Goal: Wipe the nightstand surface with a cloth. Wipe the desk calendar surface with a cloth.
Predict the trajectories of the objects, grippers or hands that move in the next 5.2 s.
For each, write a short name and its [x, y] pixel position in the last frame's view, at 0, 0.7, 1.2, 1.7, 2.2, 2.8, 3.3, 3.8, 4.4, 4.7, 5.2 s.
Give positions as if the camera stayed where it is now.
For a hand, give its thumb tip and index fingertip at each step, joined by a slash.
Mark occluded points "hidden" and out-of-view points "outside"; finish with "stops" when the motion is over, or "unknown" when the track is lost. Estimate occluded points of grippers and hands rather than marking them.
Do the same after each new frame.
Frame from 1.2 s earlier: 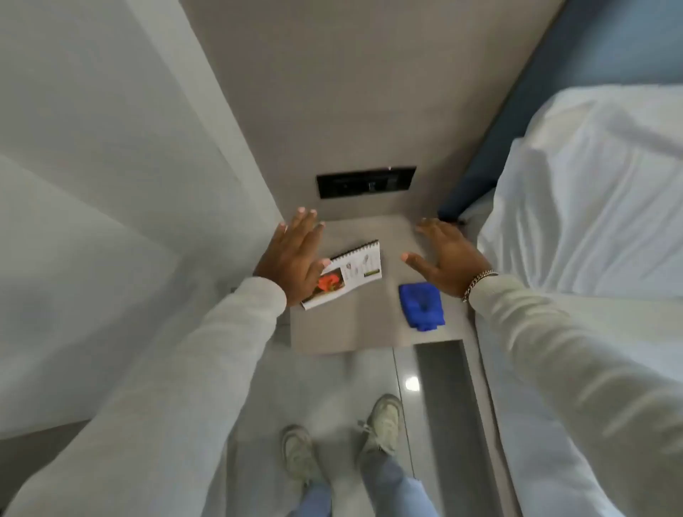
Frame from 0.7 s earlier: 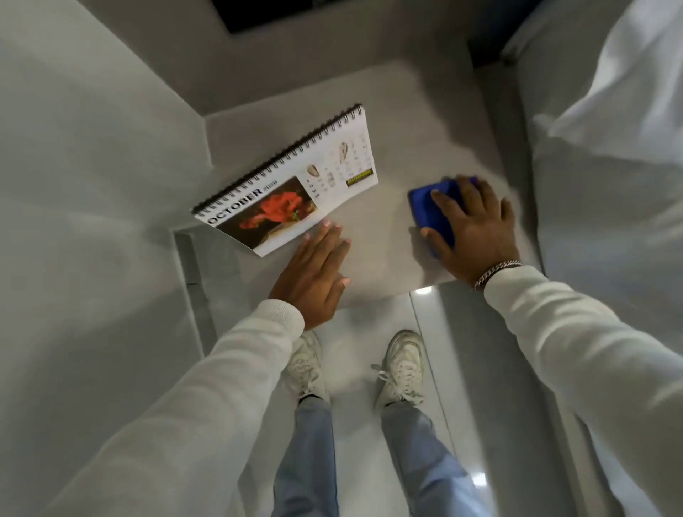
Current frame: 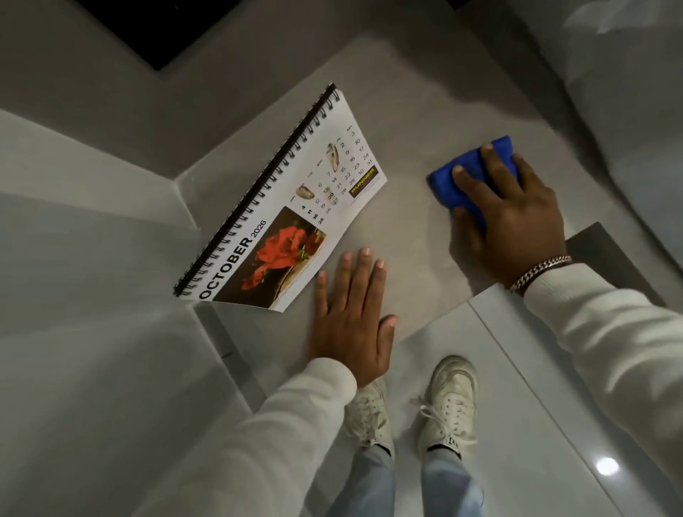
blue folded cloth: [473, 179] [383, 242] [342, 220] [367, 172] [320, 236] [298, 253] [300, 242] [344, 176] [341, 158] [367, 134] [430, 160]
spiral-bound desk calendar: [290, 211] [290, 211] [304, 211] [304, 204] [302, 207] [298, 207] [295, 205] [295, 207] [296, 203] [296, 200] [306, 207]
left hand: [390, 317]/[376, 264] [277, 247]/[222, 146] [311, 237]/[296, 135] [313, 235]/[298, 134] [310, 236]/[297, 137] [308, 233]/[297, 138] [309, 233]/[298, 137] [307, 235]/[293, 135] [310, 240]/[298, 134] [311, 243]/[297, 137] [313, 243]/[294, 147]
right hand: [458, 207]/[461, 169] [375, 235]/[384, 197] [338, 220]/[368, 191] [362, 168]/[398, 147] [309, 239]/[345, 206] [282, 262]/[317, 223] [283, 259]/[315, 220] [328, 185]/[364, 142] [318, 175]/[354, 129] [347, 150]/[382, 113] [427, 202]/[422, 142]

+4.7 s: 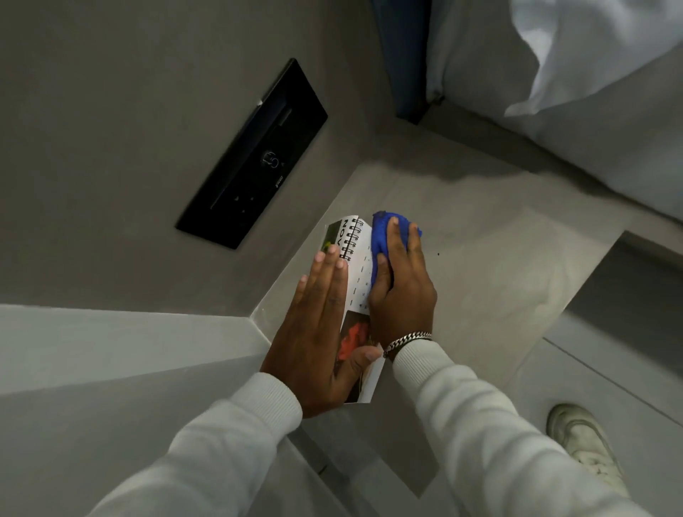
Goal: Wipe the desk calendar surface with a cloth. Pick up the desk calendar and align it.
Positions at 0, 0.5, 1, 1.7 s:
blue folded cloth: [393, 243] [447, 241] [465, 253] [469, 282]
spiral-bound desk calendar: [356, 309] [365, 311] [358, 317] [337, 319]
left hand: [378, 339]/[341, 261] [379, 338]/[341, 269] [367, 332]/[319, 277] [243, 410]/[274, 372]
right hand: [379, 254]/[396, 220] [459, 271]/[434, 227] [452, 300]/[436, 254] [399, 230]/[357, 220]

